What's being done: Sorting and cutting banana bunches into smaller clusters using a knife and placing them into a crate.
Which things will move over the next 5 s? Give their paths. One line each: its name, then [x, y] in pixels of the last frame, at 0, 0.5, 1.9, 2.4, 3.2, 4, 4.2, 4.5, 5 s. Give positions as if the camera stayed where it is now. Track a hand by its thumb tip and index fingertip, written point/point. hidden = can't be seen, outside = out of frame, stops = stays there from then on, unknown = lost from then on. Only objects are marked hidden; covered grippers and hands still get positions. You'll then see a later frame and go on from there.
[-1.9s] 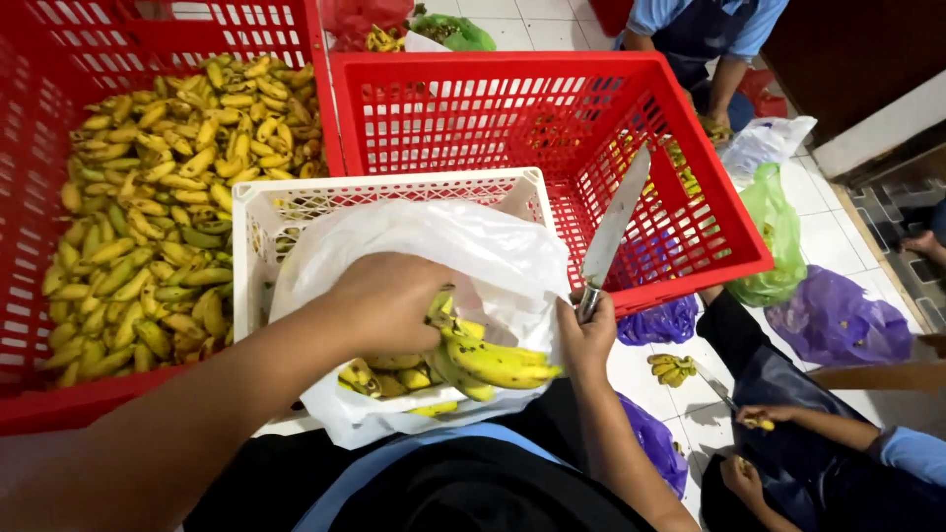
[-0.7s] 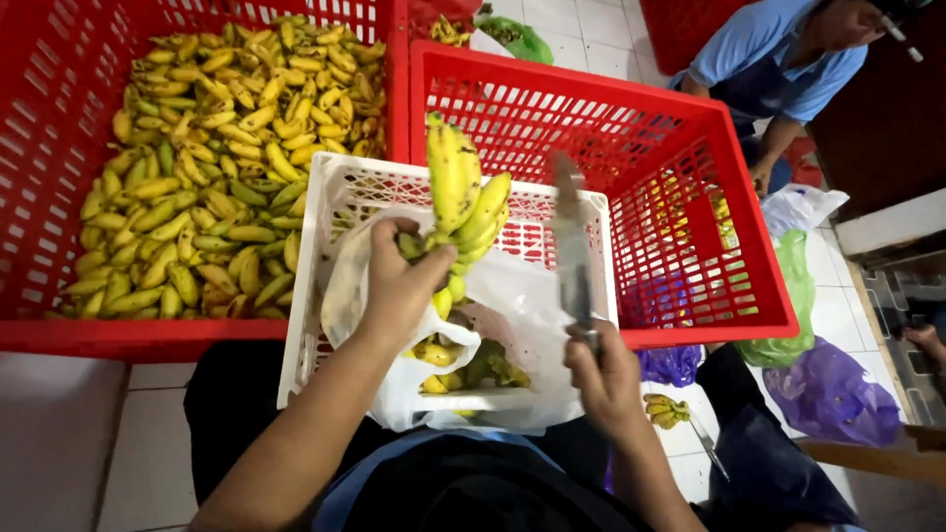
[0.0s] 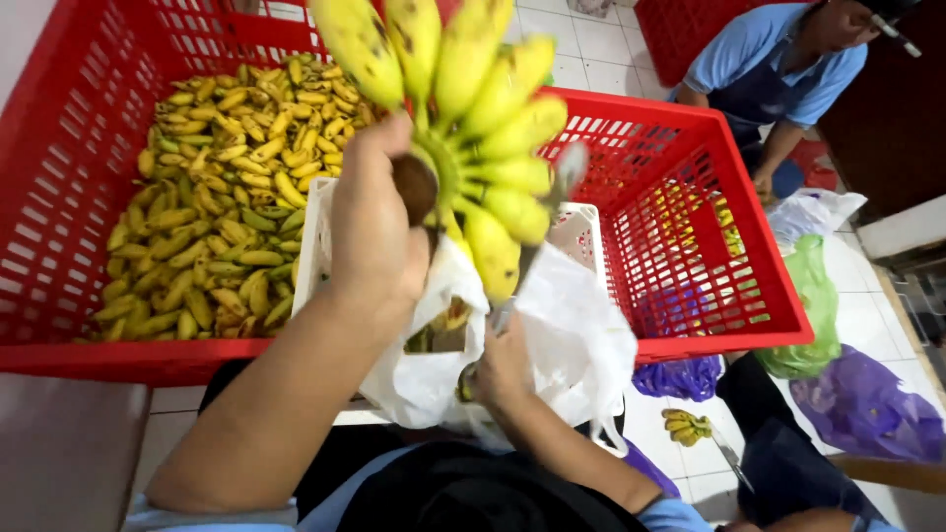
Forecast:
large kitchen knife: [538, 241] [458, 291] [450, 271] [425, 241] hidden [469, 239] [712, 371] [469, 235] [518, 231]
banana bunch with thick stalk: [451, 133] [432, 84] [427, 264] [417, 258] [431, 268] [427, 294] [427, 292] [422, 289] [454, 275]
white plastic bag: [495, 340] [480, 321] [465, 335] stops
left hand: [411, 119]/[413, 116] outside [424, 274]/[385, 254] [411, 273]/[362, 263] [430, 285]/[377, 286] [429, 297]/[381, 298] [428, 302]/[383, 304] [424, 301]/[374, 302] [447, 289]/[400, 276]
right hand: [472, 304]/[478, 295] [427, 385]/[449, 356] [485, 344]/[489, 325] [458, 319]/[463, 307] [517, 372]/[518, 364] [497, 326]/[482, 328] [549, 354]/[523, 332] [490, 330]/[479, 335] [529, 327]/[504, 330]

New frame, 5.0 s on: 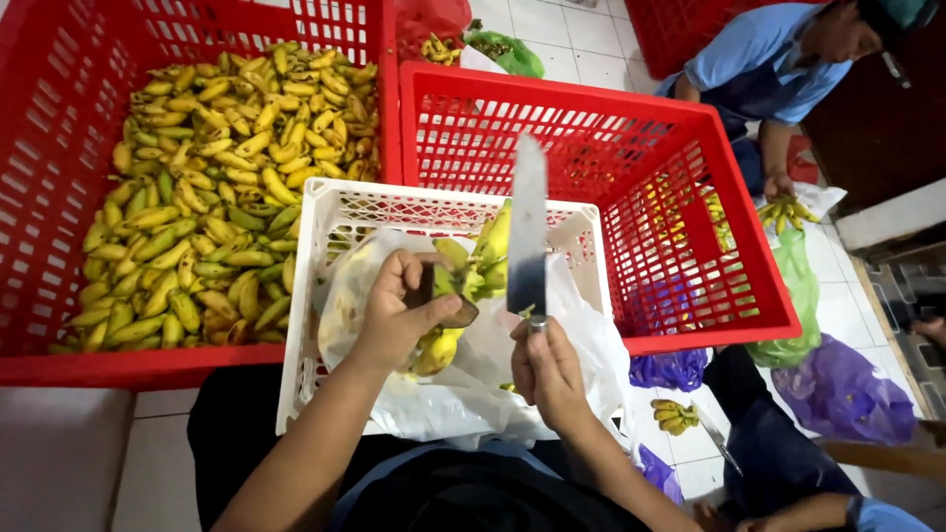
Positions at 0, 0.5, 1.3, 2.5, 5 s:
large kitchen knife: [528, 236] [506, 277] [530, 265] [474, 256] [472, 280]
banana bunch with thick stalk: [464, 284] [479, 296] [491, 278] [484, 274] [476, 289]
left hand: [458, 299]/[408, 285] [508, 326]/[467, 287] [489, 316]/[464, 285] [485, 325]/[454, 282] [473, 326]/[446, 292]
right hand: [541, 335]/[514, 337] [514, 354]/[510, 351] [542, 355]/[542, 334] [505, 343]/[509, 333] [508, 353]/[517, 335]

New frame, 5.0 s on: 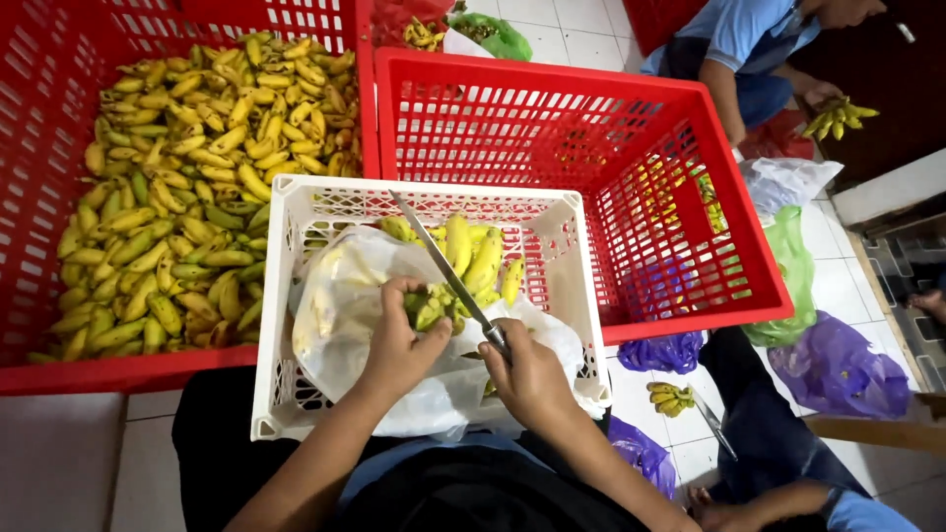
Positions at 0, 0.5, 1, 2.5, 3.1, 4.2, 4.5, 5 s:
large kitchen knife: [448, 273] [443, 272] [440, 276] [516, 247] [404, 288] [267, 337] [251, 332] [210, 290]
banana bunch with thick stalk: [451, 284] [443, 292] [434, 305] [412, 318] [311, 336] [246, 335] [249, 334] [254, 364]
left hand: [448, 322]/[421, 287] [446, 335]/[422, 298] [447, 333]/[418, 296] [413, 348]/[379, 312] [300, 383]/[289, 330] [258, 379]/[227, 343] stops
right hand: [486, 348]/[496, 329] [474, 356]/[483, 341] [473, 351]/[483, 340] [525, 340]/[509, 334] [439, 365]/[434, 350] [334, 387]/[359, 368] [313, 383]/[344, 366] [278, 364]/[308, 346]

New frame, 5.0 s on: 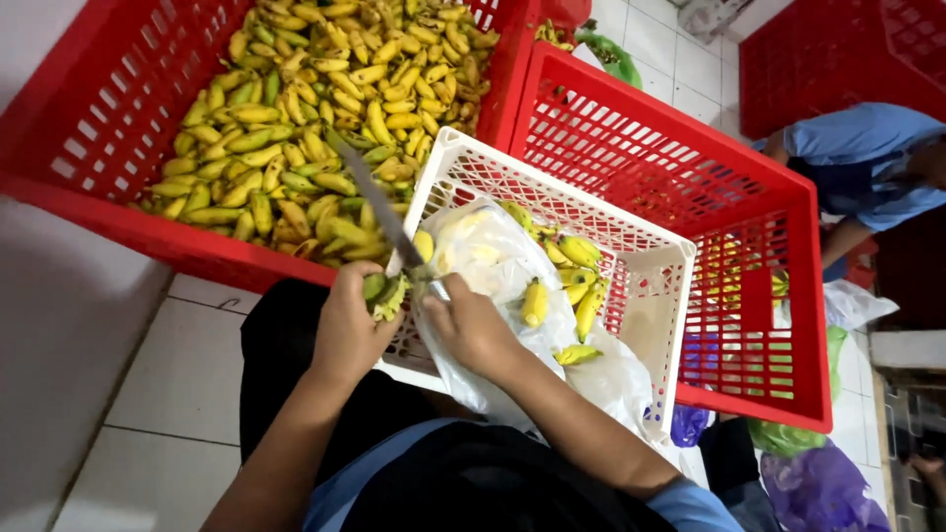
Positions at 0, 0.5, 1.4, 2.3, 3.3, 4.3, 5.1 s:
large kitchen knife: [381, 211] [594, 275] [648, 296] [684, 305] [706, 314] [710, 317] [740, 259]
banana bunch with thick stalk: [387, 293] [434, 329] hidden hidden hidden hidden hidden
handful of cut bananas: [576, 269] [576, 269] [576, 269] [576, 269] [583, 293] stops
left hand: [391, 308]/[373, 270] [444, 354]/[439, 293] [434, 281]/[445, 247] [531, 309]/[534, 284] [588, 305]/[586, 280] [579, 307]/[589, 264] [590, 326]/[597, 262]
right hand: [420, 301]/[438, 294] [595, 349]/[590, 348] [619, 361]/[622, 357] [638, 363]/[637, 361] [655, 364]/[654, 361] [653, 366]/[653, 363] [595, 331]/[650, 308]

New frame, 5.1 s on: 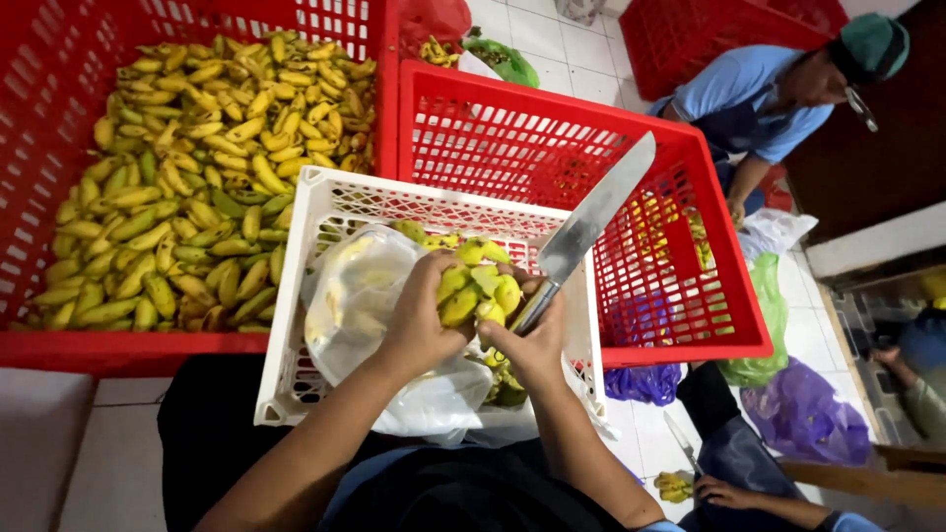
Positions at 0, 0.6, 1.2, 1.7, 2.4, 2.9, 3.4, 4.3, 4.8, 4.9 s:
large kitchen knife: [588, 225] [524, 206] [514, 231] [530, 246] [507, 254] [531, 238] [513, 249] [536, 260] [545, 285] [560, 276]
handful of cut bananas: [460, 290] [280, 260] [194, 218] hidden hidden hidden hidden hidden hidden hidden
small yellow banana: [491, 313] [446, 321] [449, 338] [457, 336] [436, 325] [393, 356] [394, 362] [416, 345] [430, 349] [446, 344]
small yellow banana: [507, 294] [461, 301] [462, 317] [469, 320] [472, 326] [487, 317] [462, 329] [446, 334] [459, 352] [476, 338]
left hand: [474, 323]/[460, 261] [309, 286]/[256, 242] [200, 244]/[182, 219] [355, 290]/[351, 278] [455, 328]/[455, 331] [405, 320]/[420, 324] [393, 323]/[409, 327] [387, 322]/[395, 326] [348, 303]/[364, 301] [372, 307]/[390, 312]
right hand: [477, 328]/[527, 291] [437, 340]/[485, 302] [437, 358]/[481, 321] [448, 354]/[487, 321] [484, 344]/[495, 325] [497, 335]/[508, 316] [468, 344]/[479, 326] [430, 362]/[477, 334] [449, 366]/[488, 343] [464, 355]/[497, 341]

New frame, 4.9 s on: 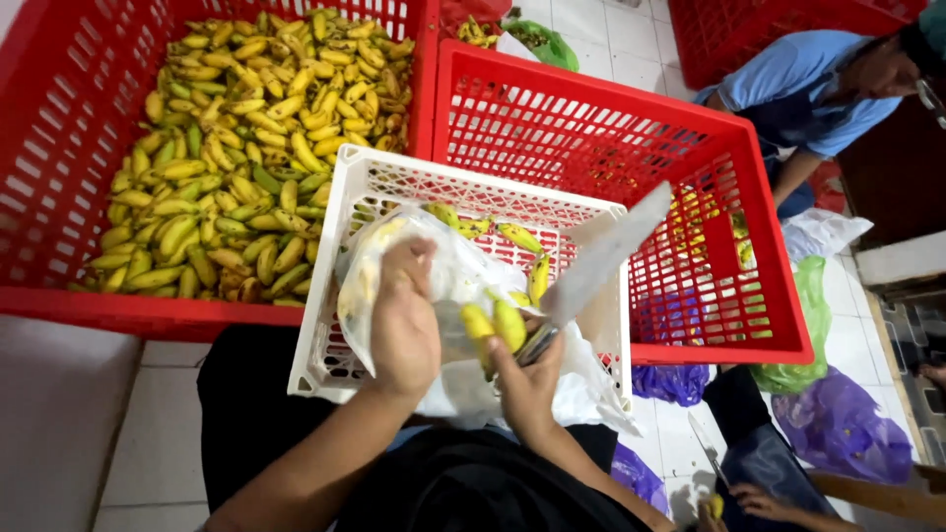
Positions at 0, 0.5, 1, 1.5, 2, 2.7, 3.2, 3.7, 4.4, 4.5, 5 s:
large kitchen knife: [599, 266] [512, 236] [573, 257] [534, 258] [687, 266] [640, 288] [654, 288] [653, 290] [649, 285] [645, 287] [638, 301]
small yellow banana: [479, 328] [449, 302] [419, 321] [451, 348] [205, 223] hidden hidden hidden hidden hidden hidden
small yellow banana: [508, 324] [471, 319] [442, 354] [473, 343] [266, 253] hidden hidden hidden hidden hidden hidden
pair of spotted yellow bananas: [529, 256] [529, 256] [529, 256] [529, 256] [529, 256] [583, 247] [582, 258] [391, 142] hidden hidden hidden
small yellow-green banana: hidden hidden hidden hidden [537, 339] [537, 339] [537, 339] [537, 339] [549, 317] [550, 314] [560, 295]
left hand: [412, 286]/[429, 293] [478, 303]/[462, 288] [468, 342]/[434, 316] [486, 357]/[457, 338] [269, 218]/[215, 207] [571, 290]/[547, 268] [535, 250]/[533, 245] [328, 160]/[306, 133] [551, 339]/[545, 340] [546, 340]/[543, 339] [580, 301]/[561, 282]
right hand: [497, 340]/[530, 328] [482, 335]/[491, 306] [507, 323]/[510, 321] [496, 326]/[488, 329] [622, 319]/[627, 304] [628, 342]/[645, 332] [643, 347]/[655, 336] [634, 348]/[648, 339] stops

